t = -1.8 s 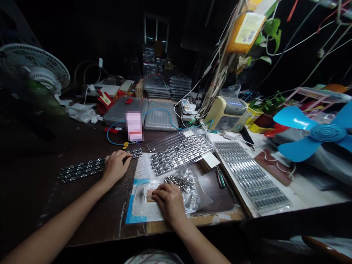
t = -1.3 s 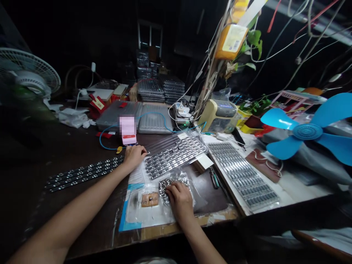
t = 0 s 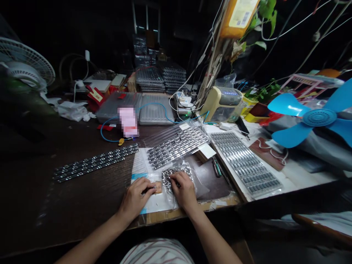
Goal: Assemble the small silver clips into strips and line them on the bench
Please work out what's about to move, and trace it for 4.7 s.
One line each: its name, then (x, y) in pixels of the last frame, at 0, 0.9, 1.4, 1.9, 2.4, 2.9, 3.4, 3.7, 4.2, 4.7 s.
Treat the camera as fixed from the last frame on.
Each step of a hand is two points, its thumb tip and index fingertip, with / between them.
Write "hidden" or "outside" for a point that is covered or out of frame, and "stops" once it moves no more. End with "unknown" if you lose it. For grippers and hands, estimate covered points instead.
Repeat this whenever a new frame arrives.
small silver clip: (155, 186) (151, 181) (162, 186) (161, 185) (161, 186) (129, 154) hidden hidden hidden hidden
small silver clip: hidden hidden hidden hidden hidden hidden (150, 148) (148, 163) (154, 186) (154, 187)
left hand: (155, 188)/(156, 187) (150, 182)/(153, 181) (160, 187)/(163, 185) (161, 187)/(162, 186) (159, 185)/(160, 185) (128, 155)/(128, 154) (150, 148)/(150, 150) (144, 165)/(151, 163) (154, 187)/(156, 185) (154, 187)/(156, 186)
right hand: (173, 178)/(169, 178) (152, 187)/(151, 185) (170, 179)/(169, 180) (171, 178)/(169, 180) (170, 178)/(168, 178) (152, 187)/(152, 187) (172, 182)/(171, 180) (172, 179)/(169, 179) (172, 179)/(168, 178) (164, 181)/(164, 182)

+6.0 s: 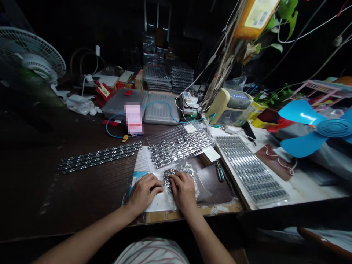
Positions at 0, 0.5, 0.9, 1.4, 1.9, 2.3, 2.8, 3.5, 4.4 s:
small silver clip: (162, 186) (155, 169) (154, 169) (162, 185) (162, 184) (163, 185) (162, 185) (147, 159) (139, 148)
left hand: (162, 187)/(164, 186) (156, 171)/(156, 171) (156, 170)/(155, 169) (162, 186)/(164, 184) (162, 185)/(164, 184) (161, 186)/(164, 184) (161, 186)/(164, 185) (148, 160)/(148, 158) (140, 150)/(142, 151)
right hand: (173, 178)/(169, 175) (173, 179)/(169, 179) (171, 179)/(168, 179) (171, 180)/(168, 178) (171, 179)/(167, 178) (171, 179)/(168, 178) (171, 179)/(167, 178) (170, 179)/(169, 181) (154, 186)/(153, 186)

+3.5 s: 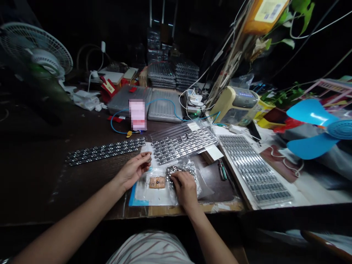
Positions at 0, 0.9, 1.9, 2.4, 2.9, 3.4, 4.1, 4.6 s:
small silver clip: (150, 155) (143, 144) hidden hidden hidden hidden hidden hidden
small silver clip: hidden hidden (142, 152) (158, 180) (157, 181) (154, 175) (164, 180) (164, 181)
left hand: (151, 156)/(151, 153) (144, 146)/(145, 147) (141, 156)/(144, 153) (156, 181)/(159, 179) (157, 182)/(160, 182) (153, 176)/(155, 175) (163, 180)/(165, 179) (163, 182)/(165, 181)
right hand: (173, 175)/(171, 177) (156, 181)/(156, 181) (173, 176)/(171, 175) (176, 176)/(171, 172) (176, 175)/(171, 173) (156, 181)/(155, 180) (172, 175)/(171, 175) (173, 175)/(172, 176)

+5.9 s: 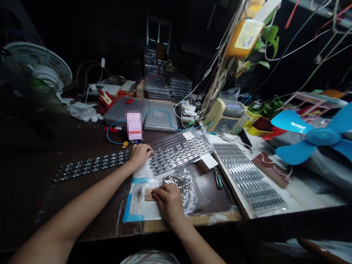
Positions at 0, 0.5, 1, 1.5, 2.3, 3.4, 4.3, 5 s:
small silver clip: (152, 151) (145, 174) (153, 192) (154, 192) (150, 184) (160, 191) hidden hidden
small silver clip: hidden hidden hidden hidden hidden hidden (153, 151) (139, 175)
left hand: (153, 151)/(153, 152) (142, 175)/(147, 173) (152, 191)/(155, 189) (153, 193)/(155, 193) (149, 185)/(152, 184) (157, 189)/(160, 188) (153, 149)/(153, 151) (139, 178)/(141, 175)
right hand: (154, 193)/(152, 192) (169, 191)/(169, 181) (171, 184)/(169, 184) (171, 185)/(168, 185) (165, 189)/(165, 179) (172, 186)/(169, 185) (154, 193)/(152, 193) (153, 193)/(149, 191)

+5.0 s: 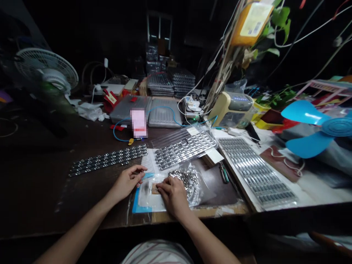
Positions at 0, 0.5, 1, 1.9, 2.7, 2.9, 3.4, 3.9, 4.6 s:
small silver clip: (145, 171) (157, 185) (160, 187) (155, 179) (167, 186) (167, 186) (147, 163) (132, 158) hidden
left hand: (146, 173)/(147, 170) (156, 185)/(158, 182) (159, 188)/(161, 186) (154, 181)/(156, 179) (165, 187)/(168, 186) (165, 188)/(168, 186) (148, 164)/(150, 162) (134, 158)/(135, 158) (154, 152)/(156, 148)
right hand: (159, 188)/(156, 186) (175, 184)/(175, 178) (180, 183)/(176, 181) (166, 185)/(165, 177) (177, 180)/(173, 178) (177, 180)/(173, 178) (177, 181)/(172, 178) (159, 187)/(158, 188) (177, 188)/(177, 177)

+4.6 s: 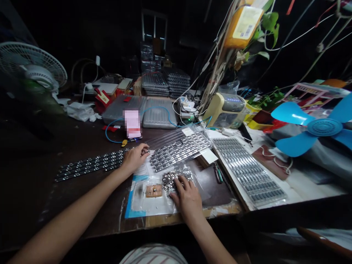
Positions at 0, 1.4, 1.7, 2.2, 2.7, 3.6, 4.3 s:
small silver clip: (149, 150) (150, 182) (148, 181) (149, 181) (151, 180) (161, 189) (125, 161)
left hand: (149, 153)/(150, 149) (149, 184)/(151, 183) (147, 182)/(149, 181) (147, 183)/(150, 181) (150, 182)/(153, 180) (161, 190)/(163, 190) (124, 162)/(128, 159)
right hand: (172, 189)/(172, 178) (165, 184)/(163, 184) (153, 188)/(152, 189) (154, 188)/(151, 188) (166, 184)/(163, 177) (172, 182)/(169, 180) (153, 190)/(153, 190)

